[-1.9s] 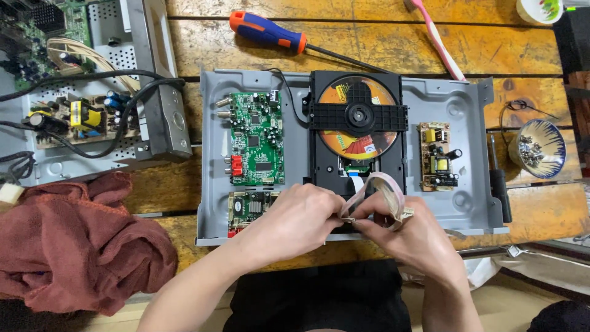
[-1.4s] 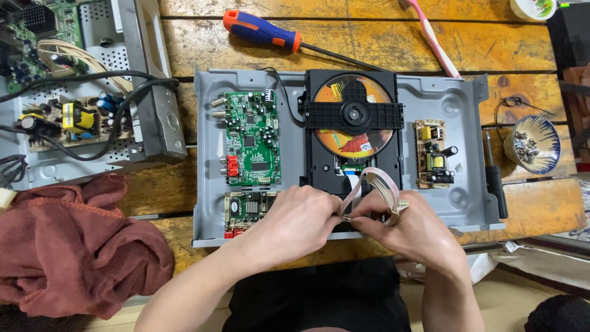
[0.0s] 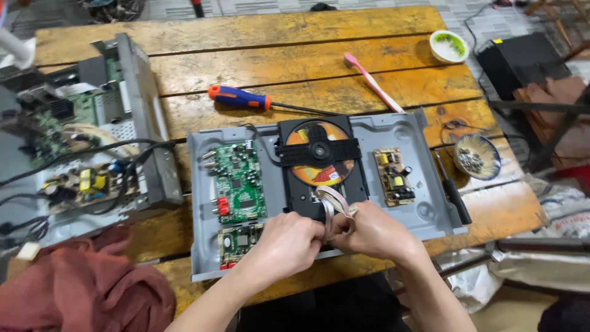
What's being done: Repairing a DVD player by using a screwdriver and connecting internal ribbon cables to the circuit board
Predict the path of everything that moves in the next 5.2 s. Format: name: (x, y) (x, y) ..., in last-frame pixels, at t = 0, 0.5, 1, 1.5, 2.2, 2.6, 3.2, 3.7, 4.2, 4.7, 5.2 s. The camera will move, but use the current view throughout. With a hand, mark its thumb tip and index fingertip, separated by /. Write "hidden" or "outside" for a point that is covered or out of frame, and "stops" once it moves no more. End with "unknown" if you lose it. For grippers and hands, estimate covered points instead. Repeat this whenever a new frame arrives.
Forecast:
white and pink ribbon cable with connectors: (332, 197) (331, 195) (343, 184) (322, 180) (310, 157) (281, 141) (277, 139) (295, 168) (284, 193) (286, 189) (283, 197)
left hand: (309, 240)/(308, 248) (310, 243)/(314, 248) (309, 238)/(304, 250) (313, 216)/(314, 220) (291, 206)/(297, 201) (258, 203)/(250, 215) (256, 193)/(245, 207) (275, 200)/(263, 209) (250, 209)/(259, 201) (230, 252)/(219, 262) (216, 256)/(214, 265)
right hand: (338, 238)/(342, 242) (336, 238)/(343, 247) (343, 233)/(338, 231) (325, 202)/(321, 204) (326, 172)/(315, 189) (302, 184)/(298, 184) (299, 193)/(296, 191) (285, 215)/(288, 217) (281, 227)/(286, 223) (273, 228)/(273, 228) (275, 230)/(275, 233)

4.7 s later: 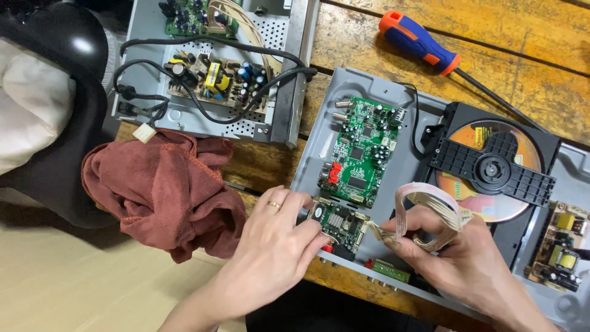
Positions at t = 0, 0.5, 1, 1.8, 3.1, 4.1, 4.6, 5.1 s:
white and pink ribbon cable with connectors: (431, 201) (420, 207) (412, 220) (411, 217) (294, 198) (276, 246) (270, 223) (269, 243)
left hand: (326, 233)/(309, 233) (312, 229)/(304, 235) (309, 228)/(309, 226) (317, 226)/(314, 222) (315, 257)/(316, 248) (316, 260)/(323, 250) (329, 258)/(321, 250) (328, 259)/(316, 244)
right hand: (389, 236)/(387, 234) (391, 240)/(384, 239) (391, 242)/(384, 233) (395, 244)/(387, 229) (323, 233)/(322, 238) (326, 230)/(335, 238) (323, 236)/(329, 236) (322, 223)/(326, 233)

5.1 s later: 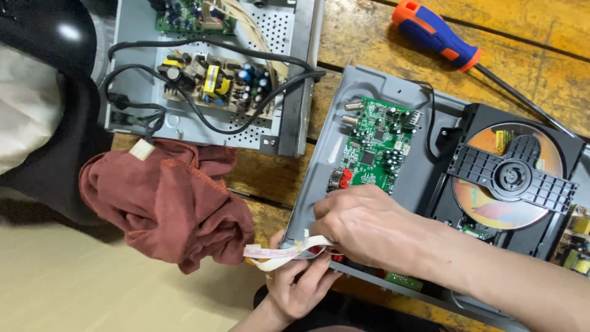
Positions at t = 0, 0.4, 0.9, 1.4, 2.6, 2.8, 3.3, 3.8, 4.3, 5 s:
white and pink ribbon cable with connectors: (278, 255) (285, 236) (283, 206) (303, 185) (431, 291) outside (374, 285) (420, 296) (461, 306) (475, 213)
left hand: (339, 268)/(327, 254) (344, 276)/(323, 257) (301, 247)/(291, 233) (309, 229)/(297, 210) (330, 236)/(325, 237) (337, 261)/(340, 262) (343, 272)/(330, 254) (323, 263)/(300, 217) (334, 269)/(303, 246) (329, 261)/(329, 249)
right hand: (333, 233)/(338, 244) (328, 241)/(339, 241) (327, 239)/(340, 238) (335, 234)/(332, 242) (458, 202)/(508, 132) (487, 248)/(413, 246) (376, 291)/(379, 311) (445, 331)/outside (335, 243)/(359, 251) (335, 238)/(354, 242)

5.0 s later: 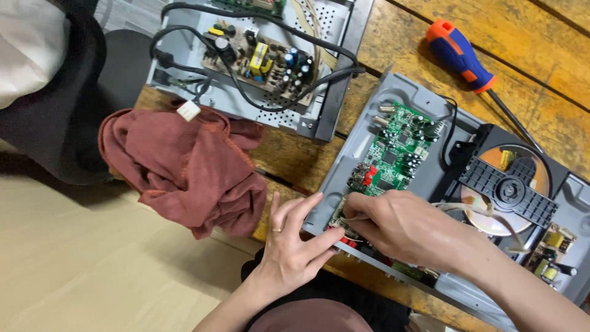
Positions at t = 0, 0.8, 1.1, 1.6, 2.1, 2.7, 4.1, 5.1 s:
white and pink ribbon cable with connectors: (475, 212) (462, 206) (454, 208) (441, 238) (436, 241) (351, 224) (445, 244) (396, 236)
left hand: (335, 242)/(339, 230) (336, 249)/(321, 232) (335, 249)/(320, 232) (310, 220)/(310, 213) (319, 217)/(314, 177) (327, 227)/(320, 180) (325, 226)/(313, 188) (330, 228)/(317, 188)
right hand: (347, 221)/(363, 227) (346, 221)/(348, 228) (343, 225)/(347, 227) (349, 227)/(345, 231) (347, 229)/(342, 231) (354, 237)/(348, 227) (359, 238)/(347, 234) (435, 238)/(421, 219)

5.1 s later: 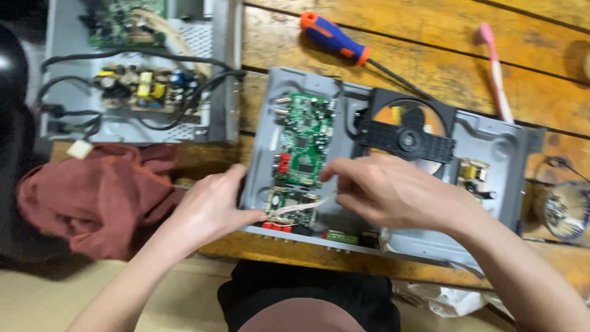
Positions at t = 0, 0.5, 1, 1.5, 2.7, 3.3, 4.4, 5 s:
white and pink ribbon cable with connectors: (309, 205) (366, 205) (350, 189) (354, 199) (339, 186) (339, 191) (326, 218) (312, 226)
left hand: (265, 218)/(244, 186) (313, 220)/(306, 195) (312, 205)/(313, 201) (318, 214)/(312, 212) (306, 198)/(302, 191) (309, 202)/(304, 179) (299, 238)/(292, 224) (294, 237)/(287, 228)
right hand: (340, 195)/(327, 183) (326, 186)/(311, 179) (395, 160)/(353, 153) (392, 214)/(387, 181) (369, 212)/(363, 211) (361, 218)/(360, 217) (336, 214)/(325, 217) (301, 215)/(295, 212)

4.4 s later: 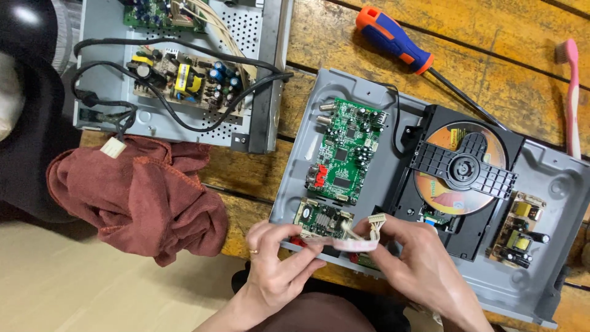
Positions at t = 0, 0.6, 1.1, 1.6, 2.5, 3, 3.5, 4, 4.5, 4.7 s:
white and pink ribbon cable with connectors: (355, 243) (339, 251) (332, 245) (326, 245) (318, 241) (310, 239) (303, 246) (296, 231) (285, 208) (281, 198)
left hand: (324, 260)/(318, 244) (319, 259)/(312, 248) (284, 243)/(283, 236) (288, 244)/(302, 236) (310, 252)/(305, 234) (313, 257)/(310, 232) (310, 260)/(304, 233) (304, 254)/(296, 193) (296, 196)/(300, 171) (283, 214)/(278, 180)
right hand: (366, 240)/(353, 240) (329, 239)/(323, 234) (331, 240)/(339, 234) (324, 237)/(338, 232) (304, 243)/(313, 215) (317, 232)/(305, 208) (313, 249)/(306, 220) (321, 236)/(310, 213) (318, 234)/(327, 226) (333, 231)/(323, 227)

